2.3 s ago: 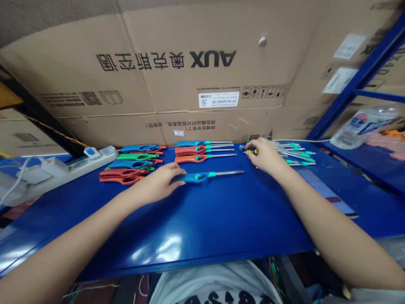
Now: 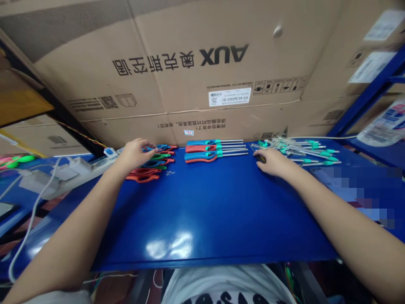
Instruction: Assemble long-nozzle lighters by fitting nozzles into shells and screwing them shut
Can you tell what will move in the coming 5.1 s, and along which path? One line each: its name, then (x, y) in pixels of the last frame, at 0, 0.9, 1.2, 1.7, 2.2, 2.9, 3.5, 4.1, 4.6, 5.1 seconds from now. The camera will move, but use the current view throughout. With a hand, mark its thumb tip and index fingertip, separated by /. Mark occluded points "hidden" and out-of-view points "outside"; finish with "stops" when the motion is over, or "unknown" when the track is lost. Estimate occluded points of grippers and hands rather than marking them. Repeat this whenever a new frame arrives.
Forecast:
green lighter shell half: (158, 155) (154, 145) (206, 178) (216, 184) (219, 181) (220, 180) (220, 176) (225, 177) (224, 201) (224, 193)
green lighter shell half: (158, 157) (154, 147) (206, 180) (216, 188) (219, 184) (220, 183) (219, 179) (207, 181) (217, 179) (219, 178)
left hand: (161, 148)/(156, 150) (156, 148)/(158, 148) (204, 185)/(208, 184) (215, 193)/(218, 178) (213, 189)/(212, 172) (212, 185)/(211, 170) (212, 184)/(212, 170) (212, 187)/(213, 172) (216, 191)/(216, 175) (215, 198)/(222, 185)
right hand: (258, 162)/(253, 155) (252, 157)/(250, 151) (233, 178)/(226, 167) (236, 192)/(236, 191) (240, 188)/(240, 186) (239, 189)/(241, 185) (239, 178)/(241, 178) (242, 171)/(243, 173) (236, 191)/(246, 191) (238, 188)/(235, 180)

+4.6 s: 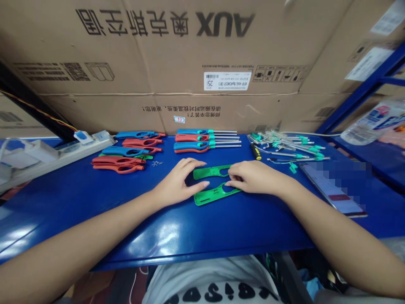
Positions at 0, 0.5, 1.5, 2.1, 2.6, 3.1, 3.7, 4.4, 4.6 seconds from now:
green lighter shell half: (215, 194) (215, 186) (217, 186) (217, 185) (209, 182) (199, 180) (200, 181) (203, 181) (198, 181)
green lighter shell half: (209, 172) (211, 171) (212, 171) (198, 167) stops
metal nozzle with wire: hidden hidden hidden (287, 151) (278, 129) (231, 154) (229, 162) (227, 175) (227, 183)
left hand: (207, 184)/(208, 167) (205, 191)/(213, 178) (205, 193)/(207, 183) (204, 191)/(203, 181) (198, 188)/(196, 180) (190, 186)/(188, 174) (199, 184)/(201, 179) (197, 184)/(205, 181) (195, 176)/(203, 171)
right hand: (228, 184)/(237, 184) (229, 181)/(227, 173) (230, 176)/(231, 172) (284, 156)/(277, 153) (278, 139)/(279, 139) (233, 160)/(224, 156) (228, 166)/(219, 157) (224, 176)/(220, 176) (223, 185)/(218, 188)

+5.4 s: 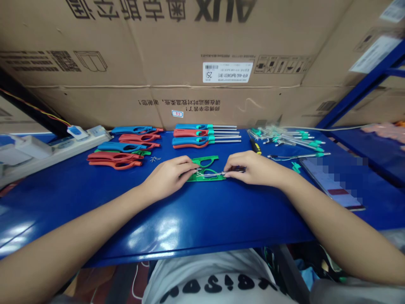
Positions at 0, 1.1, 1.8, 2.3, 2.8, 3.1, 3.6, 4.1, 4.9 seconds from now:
green lighter shell half: (199, 177) (199, 178) (199, 177) (199, 177) (199, 178) (199, 178) (199, 178) (202, 180) (207, 180)
metal nozzle with wire: (229, 174) (228, 177) (222, 177) (223, 178) (223, 179) (222, 179) (223, 179) (229, 177) hidden
left hand: (194, 172)/(201, 169) (196, 174)/(200, 172) (196, 174)/(199, 174) (198, 173)/(201, 173) (199, 173)/(202, 174) (197, 175)/(199, 177) (195, 182)/(199, 175) (204, 185)/(207, 175) (203, 185)/(208, 180)
right hand: (225, 176)/(226, 177) (227, 178)/(228, 182) (218, 180)/(218, 180) (217, 182)/(217, 181) (218, 182)/(217, 181) (217, 182)/(217, 181) (218, 189)/(217, 184) (216, 176)/(217, 176) (218, 174)/(215, 175)

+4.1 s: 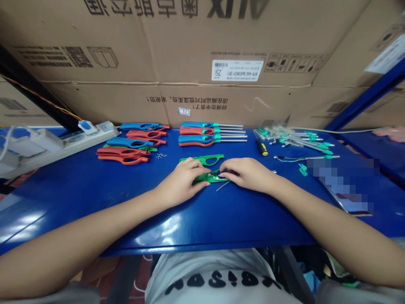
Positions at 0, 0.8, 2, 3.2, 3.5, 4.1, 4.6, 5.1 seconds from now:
metal nozzle with wire: (234, 176) hidden (253, 175) (249, 176) (250, 176) (249, 177) stops
teal plastic trigger: (303, 170) (303, 170) (297, 168) (244, 163) (240, 160) (232, 163) (234, 167) (233, 163)
left hand: (209, 183)/(212, 173) (208, 183)/(213, 178) (208, 182)/(215, 178) (208, 182)/(216, 181) stops
right hand: (221, 175)/(222, 175) (223, 173)/(220, 174) (299, 170)/(294, 164) (246, 166)/(239, 168) (240, 158)/(237, 160) (238, 153)/(236, 158) (236, 163)/(238, 166) (235, 164)/(236, 165)

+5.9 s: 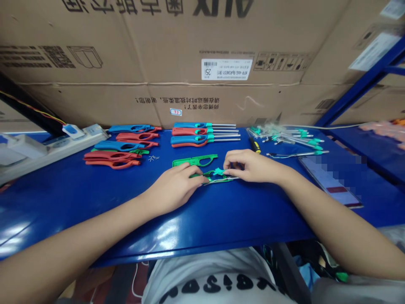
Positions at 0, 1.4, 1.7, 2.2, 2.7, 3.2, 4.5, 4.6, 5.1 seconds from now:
green lighter shell half: (206, 179) (199, 181) (200, 181) (200, 181) (204, 181) (205, 180) (201, 179) (198, 180) (196, 180)
metal nozzle with wire: (237, 177) (243, 174) (242, 172) (243, 171) (243, 171) (243, 172) (239, 175) (245, 174) (248, 174)
teal plastic trigger: (219, 172) (210, 176) stops
small piezo igniter: hidden hidden hidden hidden hidden hidden (217, 142) (199, 158) (195, 158)
left hand: (201, 184)/(208, 183) (200, 185)/(205, 177) (200, 185)/(206, 177) (201, 185)/(206, 177) (201, 186)/(208, 181) (202, 185)/(207, 179) (207, 173)/(210, 163) (202, 163)/(208, 163) (200, 161)/(199, 164)
right hand: (225, 173)/(227, 174) (218, 177)/(220, 183) (219, 179)/(220, 182) (226, 179)/(219, 182) (218, 180)/(212, 178) (218, 187)/(209, 180) (226, 150)/(220, 147) (213, 169)/(202, 163) (212, 186)/(210, 182)

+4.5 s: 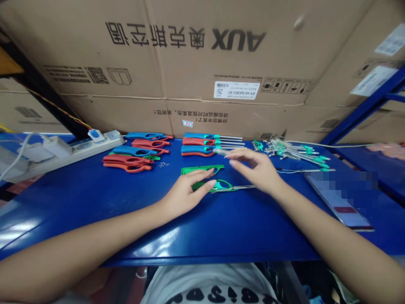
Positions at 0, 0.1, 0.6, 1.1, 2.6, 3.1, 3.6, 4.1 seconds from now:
small piezo igniter: (226, 154) (209, 167) (205, 168) (209, 178) (212, 182) stops
left hand: (215, 182)/(218, 172) (211, 172)/(216, 173) (209, 170)/(207, 173) (210, 176)/(207, 187) (213, 181)/(211, 189) (213, 182)/(211, 190) (213, 183)/(211, 192) (215, 185)/(215, 192)
right hand: (234, 162)/(228, 158) (221, 179)/(211, 172) (219, 196)/(217, 191) (215, 184)/(219, 184) (218, 182)/(218, 186) (217, 183)/(218, 187) (217, 183)/(218, 188) (216, 185)/(221, 191)

